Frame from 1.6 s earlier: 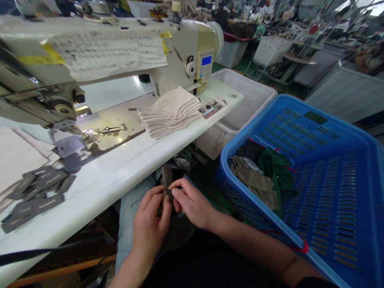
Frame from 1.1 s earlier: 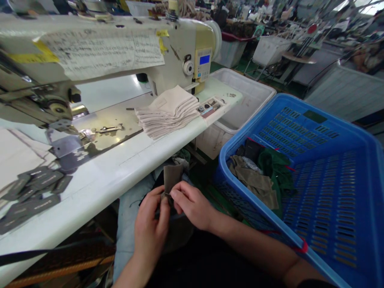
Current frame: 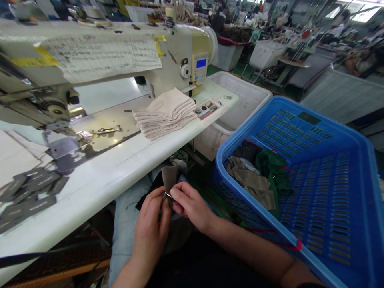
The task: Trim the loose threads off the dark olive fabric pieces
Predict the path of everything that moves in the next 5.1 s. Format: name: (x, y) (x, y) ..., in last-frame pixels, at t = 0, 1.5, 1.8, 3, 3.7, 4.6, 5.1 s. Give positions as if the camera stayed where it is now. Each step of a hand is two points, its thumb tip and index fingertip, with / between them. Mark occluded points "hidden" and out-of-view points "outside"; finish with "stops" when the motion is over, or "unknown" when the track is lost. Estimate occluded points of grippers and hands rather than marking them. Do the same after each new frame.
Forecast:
metal thread snips with purple grip: (170, 197) (185, 194) (184, 184) (170, 198) (171, 199) (180, 197) (181, 188)
dark olive fabric piece: (170, 179) (160, 190) (162, 187) (166, 183) (164, 182) (165, 183) (178, 214)
small olive label: (166, 196) (169, 202) (168, 201) (165, 199) (166, 199) (167, 200) (176, 198)
left hand: (167, 202)/(172, 202) (167, 202)/(173, 211) (166, 200)/(172, 211) (163, 202)/(168, 201) (165, 204)/(170, 202) (167, 206)/(172, 204) unknown
right hand: (169, 189)/(173, 195) (170, 195)/(174, 196) (169, 188)/(177, 190) (171, 199)/(167, 199) (172, 199)/(167, 199) (170, 199)/(172, 198) (165, 197)/(176, 199)

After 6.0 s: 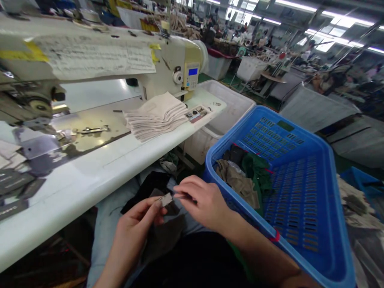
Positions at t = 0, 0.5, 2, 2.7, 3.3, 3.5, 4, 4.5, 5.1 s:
metal thread snips with purple grip: (180, 196) (189, 174) (172, 195) (172, 196) (173, 191) (177, 193) (174, 194) (187, 180) (177, 178)
small olive label: (166, 199) (164, 198) (160, 193) (160, 195) (162, 196) (162, 195) (164, 193) (162, 196) (165, 193)
left hand: (165, 201)/(165, 207) (164, 199)/(164, 203) (161, 195)/(160, 197) (163, 195)/(161, 200) (165, 195)/(161, 205) (168, 194)/(165, 201) (169, 195)/(167, 198) (167, 195)/(165, 203) (167, 194)/(165, 199)
right hand: (178, 196)/(172, 193) (181, 174)/(181, 177) (166, 195)/(163, 189) (167, 196)/(164, 188) (167, 196)/(161, 192) (168, 197)/(164, 194) (167, 195)/(165, 194) (178, 182)/(177, 185) (173, 183)/(172, 192)

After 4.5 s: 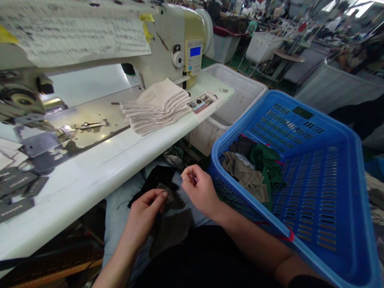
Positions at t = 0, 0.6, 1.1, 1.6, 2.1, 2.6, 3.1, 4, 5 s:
metal thread snips with purple grip: (191, 176) (180, 175) (179, 189) (198, 165) (181, 175) (169, 195) (178, 189) (186, 175) (188, 180)
small olive label: (166, 193) (169, 189) (167, 190) (159, 190) (170, 191) (166, 195) (165, 190) (164, 185) (170, 183)
left hand: (170, 193)/(169, 200) (171, 191)/(169, 196) (174, 192)/(168, 194) (163, 190)/(156, 193) (170, 192)/(166, 196) (171, 195)/(165, 201) (168, 192)/(161, 198) (160, 188)/(160, 189) (169, 189)/(170, 190)
right hand: (182, 178)/(181, 182) (175, 181)/(175, 190) (170, 188)/(169, 190) (194, 162)/(192, 168) (169, 178)/(170, 189) (166, 196)/(169, 195) (172, 188)/(170, 192) (169, 182)/(173, 188) (170, 185)/(175, 192)

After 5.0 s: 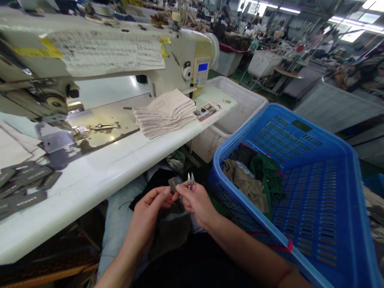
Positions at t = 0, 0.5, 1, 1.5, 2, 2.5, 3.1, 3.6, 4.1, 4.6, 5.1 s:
metal thread snips with purple grip: (191, 182) (188, 183) (182, 183) (182, 190) (181, 190) (182, 191) (187, 183) (188, 200) (186, 187) (181, 189) (177, 200)
small olive label: (174, 185) (172, 195) (167, 191) (167, 191) (167, 191) (166, 190) (168, 190) (170, 205) (141, 215) outside hidden
left hand: (173, 190)/(173, 191) (179, 198)/(173, 195) (172, 195)/(168, 191) (172, 195)/(167, 192) (172, 195)/(167, 191) (171, 195)/(166, 192) (171, 195)/(168, 192) (172, 204)/(171, 206) (135, 212)/(147, 212) outside (134, 198)/(140, 192)
right hand: (174, 186)/(178, 193) (174, 188)/(179, 193) (181, 185)/(177, 184) (176, 192)/(176, 187) (177, 191)/(177, 187) (177, 192)/(176, 188) (180, 186)/(180, 181) (176, 201)/(179, 202) (174, 198)/(184, 202) (169, 192)/(175, 199) (170, 207)/(169, 201)

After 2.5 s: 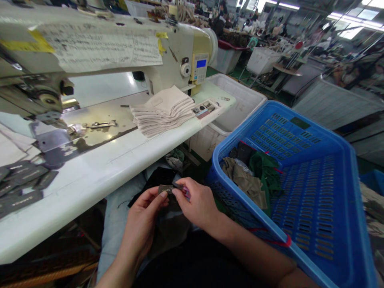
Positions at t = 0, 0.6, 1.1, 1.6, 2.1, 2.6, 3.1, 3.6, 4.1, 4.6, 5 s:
metal thread snips with purple grip: (181, 189) (186, 181) (188, 198) (185, 185) (180, 187) (177, 198) (178, 184) (178, 204) (174, 199) (179, 194) (187, 187)
small olive label: (166, 189) (168, 189) (170, 203) (140, 213) outside hidden hidden hidden hidden hidden hidden
dark olive fabric piece: (172, 204) (172, 204) (172, 204) (172, 204) (172, 204) (172, 204) (167, 203) (155, 202) (154, 202) (163, 214) (174, 202)
left hand: (171, 193)/(165, 190) (171, 193)/(167, 191) (171, 202)/(170, 204) (134, 211)/(146, 210) outside (133, 196)/(139, 191) (151, 202)/(149, 195) (136, 192)/(134, 186) (162, 228)/(162, 201) (149, 199)/(153, 200) (158, 207)/(154, 196)
right hand: (176, 190)/(175, 186) (179, 185)/(180, 180) (175, 199)/(179, 200) (174, 196)/(184, 201) (168, 190)/(174, 198) (170, 205)/(168, 199) (165, 190)/(170, 193) (173, 209)/(163, 203) (166, 204)/(163, 205) (164, 206)/(163, 199) (172, 194)/(169, 186)

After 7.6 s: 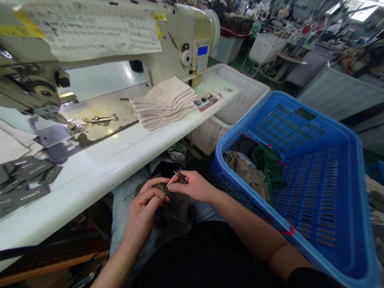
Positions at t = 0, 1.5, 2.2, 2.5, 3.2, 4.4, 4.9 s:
metal thread snips with purple grip: (181, 177) (178, 194) (180, 194) (178, 192) (181, 185) (175, 186) (170, 188)
dark olive fabric piece: (172, 206) (167, 201) (167, 201) (168, 202) (169, 202) (166, 197) (167, 196)
left hand: (164, 195)/(167, 205) (161, 192)/(163, 203) (163, 193)/(166, 204) (165, 194)/(167, 202) (165, 194)/(167, 203) (163, 191)/(166, 197) (166, 192)/(169, 199)
right hand: (166, 190)/(168, 190) (166, 197)/(165, 196) (167, 197)/(168, 196) (169, 192)/(170, 197) (168, 189)/(169, 188) (172, 184)/(171, 185) (169, 188)/(170, 192)

